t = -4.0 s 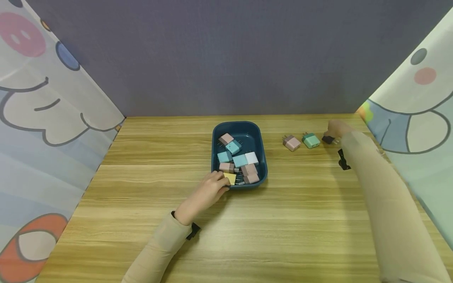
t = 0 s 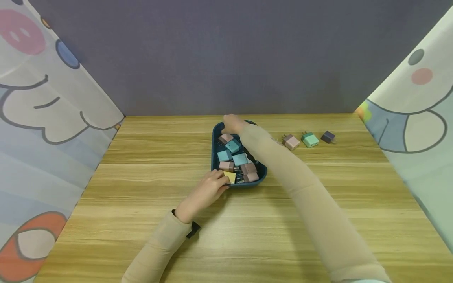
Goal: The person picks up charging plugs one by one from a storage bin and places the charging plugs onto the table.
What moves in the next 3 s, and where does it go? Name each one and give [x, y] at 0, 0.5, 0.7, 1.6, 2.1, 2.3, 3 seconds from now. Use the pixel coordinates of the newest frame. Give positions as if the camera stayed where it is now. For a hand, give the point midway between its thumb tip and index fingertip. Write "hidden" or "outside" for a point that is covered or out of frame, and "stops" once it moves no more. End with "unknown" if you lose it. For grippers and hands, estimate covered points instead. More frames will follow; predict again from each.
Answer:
right hand: [221, 128] [219, 136] [218, 138] [218, 138] [217, 136] [217, 135] unknown

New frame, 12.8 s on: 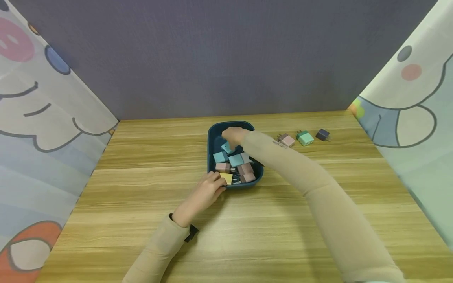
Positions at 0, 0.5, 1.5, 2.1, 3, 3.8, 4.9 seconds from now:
teal charging plug: [227, 148] [225, 149] [225, 149] [227, 147] [230, 146] [243, 145] [264, 140]
right hand: [228, 146] [226, 151] [227, 150] [228, 146] [233, 147] [247, 147] [269, 140]

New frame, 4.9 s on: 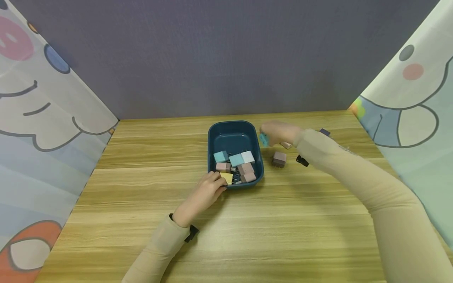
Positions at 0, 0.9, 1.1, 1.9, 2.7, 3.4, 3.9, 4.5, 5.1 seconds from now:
teal charging plug: [265, 140] [282, 140] [285, 140] [293, 146] [295, 152] [295, 155] stops
right hand: [270, 139] [286, 143] [289, 142] [299, 149] [298, 151] [298, 155] [297, 157] [299, 159] [299, 161]

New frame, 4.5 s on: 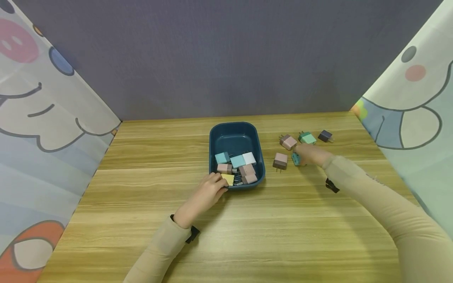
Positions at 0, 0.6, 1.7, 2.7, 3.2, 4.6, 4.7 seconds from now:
right hand: [300, 160] [301, 162] [296, 150] [279, 136] [262, 138] [225, 149] [223, 151]

